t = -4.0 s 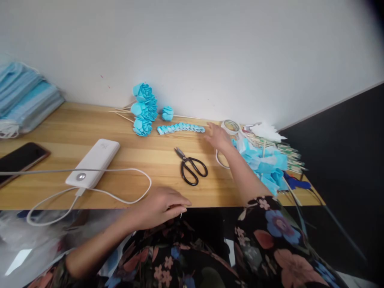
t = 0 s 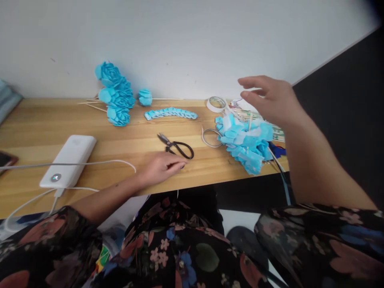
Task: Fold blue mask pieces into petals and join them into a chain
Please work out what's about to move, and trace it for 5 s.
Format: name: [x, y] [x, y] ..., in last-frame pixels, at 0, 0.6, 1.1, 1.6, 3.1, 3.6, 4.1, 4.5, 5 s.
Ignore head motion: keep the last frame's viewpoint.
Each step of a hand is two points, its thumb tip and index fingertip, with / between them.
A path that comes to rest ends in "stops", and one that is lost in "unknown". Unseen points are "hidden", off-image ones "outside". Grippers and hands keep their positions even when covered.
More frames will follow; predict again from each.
large blue and white mask scrap: [245, 136] [245, 136] [240, 134] [244, 133] hidden hidden [265, 126] [237, 137] [237, 137]
crumpled blue mask scrap: [226, 125] [226, 125] [226, 125] [226, 125] [224, 122] [221, 120] [219, 118] [220, 118] [209, 120]
left hand: [183, 163]/[187, 165] [171, 132]/[173, 136] [174, 135]/[176, 140] [197, 142]/[199, 147] [232, 130]/[231, 140] unknown
right hand: [241, 95]/[235, 83] [239, 126]/[237, 125] [246, 127]/[245, 129] [253, 126]/[253, 128] unknown

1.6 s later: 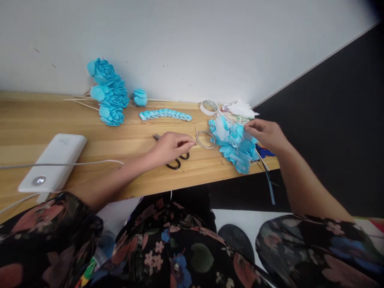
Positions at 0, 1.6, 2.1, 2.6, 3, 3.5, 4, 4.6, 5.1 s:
blue mask square: hidden hidden hidden hidden hidden hidden [198, 137] [184, 141] [169, 144]
folded white and blue mask piece: hidden hidden hidden hidden hidden hidden hidden [170, 141] [152, 141]
blue mask square with white back: hidden hidden hidden hidden hidden hidden hidden [159, 139] [142, 140]
large blue and white mask scrap: [236, 134] hidden hidden [253, 129] [229, 138] stops
crumpled blue mask scrap: [218, 126] [218, 124] [215, 122] [213, 120] [214, 121] [204, 122] [244, 124] [248, 126] [248, 126]
left hand: [194, 143]/[195, 147] [224, 132]/[224, 141] unknown

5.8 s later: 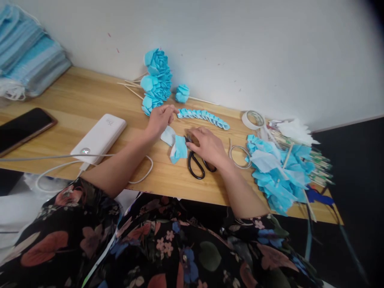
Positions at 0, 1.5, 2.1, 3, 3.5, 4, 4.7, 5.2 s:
black scissors: [197, 160] [212, 155] stops
blue mask square: [179, 149] [199, 135] [201, 136] [208, 122] [190, 126] [189, 123] [195, 127] [199, 124]
right hand: [189, 142]/[186, 131] [204, 123]/[202, 126] [206, 122]/[206, 123] [213, 117]/[215, 115] [200, 123]/[197, 120] [204, 122]/[193, 130] [199, 123]/[201, 129] [204, 121]/[203, 127]

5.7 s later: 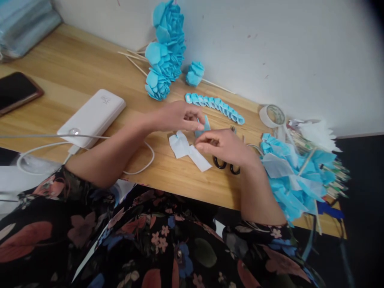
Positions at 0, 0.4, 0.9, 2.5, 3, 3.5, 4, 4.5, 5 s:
blue mask square: [203, 126] [195, 127] stops
folded white and blue mask piece: [200, 158] [203, 152] [208, 142] [233, 126] [218, 131] stops
blue mask square with white back: [179, 144] [182, 144] [183, 148] [211, 141] [201, 122] [205, 112] [213, 118] [211, 108] [210, 107]
left hand: [201, 128]/[202, 125] [189, 141]/[190, 141] [186, 145]/[185, 148] [210, 136]/[199, 142] [199, 120]/[198, 120] [205, 99]/[201, 107] [205, 121]/[199, 126] [202, 120]/[192, 124] [212, 118]/[199, 126]
right hand: [194, 146]/[199, 150] [198, 141]/[202, 149] [207, 128]/[209, 135] [237, 107]/[227, 120] [228, 108]/[219, 110] [208, 117]/[208, 125] [212, 115]/[210, 115] [212, 115]/[209, 106] [209, 125]/[210, 113]

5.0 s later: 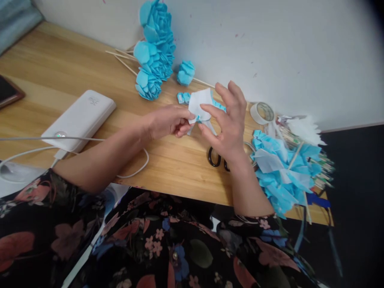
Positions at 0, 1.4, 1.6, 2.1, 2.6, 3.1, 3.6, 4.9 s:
black scissors: [217, 156] [217, 156] [217, 156] [221, 146] [235, 150] [213, 145] [213, 147] [237, 144]
blue mask square with white back: [200, 106] [201, 119] [196, 108] [195, 108] [195, 106] [195, 107] [197, 107] [191, 109]
left hand: [203, 116]/[190, 125] [199, 114]/[192, 117] [195, 104]/[188, 108] [195, 102]/[191, 107] [195, 103]/[189, 108] [195, 107]/[191, 113] [194, 110]/[194, 116] [192, 105]/[186, 110]
right hand: [200, 124]/[201, 112] [209, 113]/[206, 118] [225, 106]/[219, 104] [218, 151]/[227, 139] [232, 153]/[222, 137] [213, 140]/[198, 138] [210, 142]/[197, 140] [227, 147]/[231, 135]

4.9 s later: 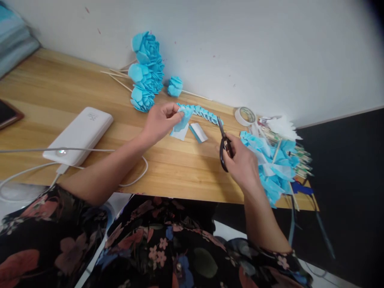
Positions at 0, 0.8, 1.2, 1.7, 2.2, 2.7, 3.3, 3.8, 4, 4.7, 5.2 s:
blue mask square with white back: [183, 118] [190, 124] [190, 125] [192, 126] [190, 122] [189, 119] [190, 122] [191, 123] [197, 119] [189, 116] [187, 123]
left hand: [183, 115]/[178, 119] [191, 119]/[185, 124] [190, 117]/[182, 123] [189, 115]/[182, 123] [185, 111]/[180, 118] [183, 108]/[178, 115] [184, 109]/[179, 116] [186, 109]/[181, 117] [178, 100]/[179, 110] [190, 113]/[188, 119] [186, 118]/[187, 119]
right hand: [217, 149]/[220, 137] [200, 116]/[194, 114] [199, 116]/[199, 122] [202, 117]/[201, 125] [198, 119]/[196, 123] [197, 118]/[195, 123] [207, 113]/[195, 117] [202, 115]/[201, 122] [206, 113]/[204, 119] [194, 126]/[191, 115] [203, 115]/[201, 107]

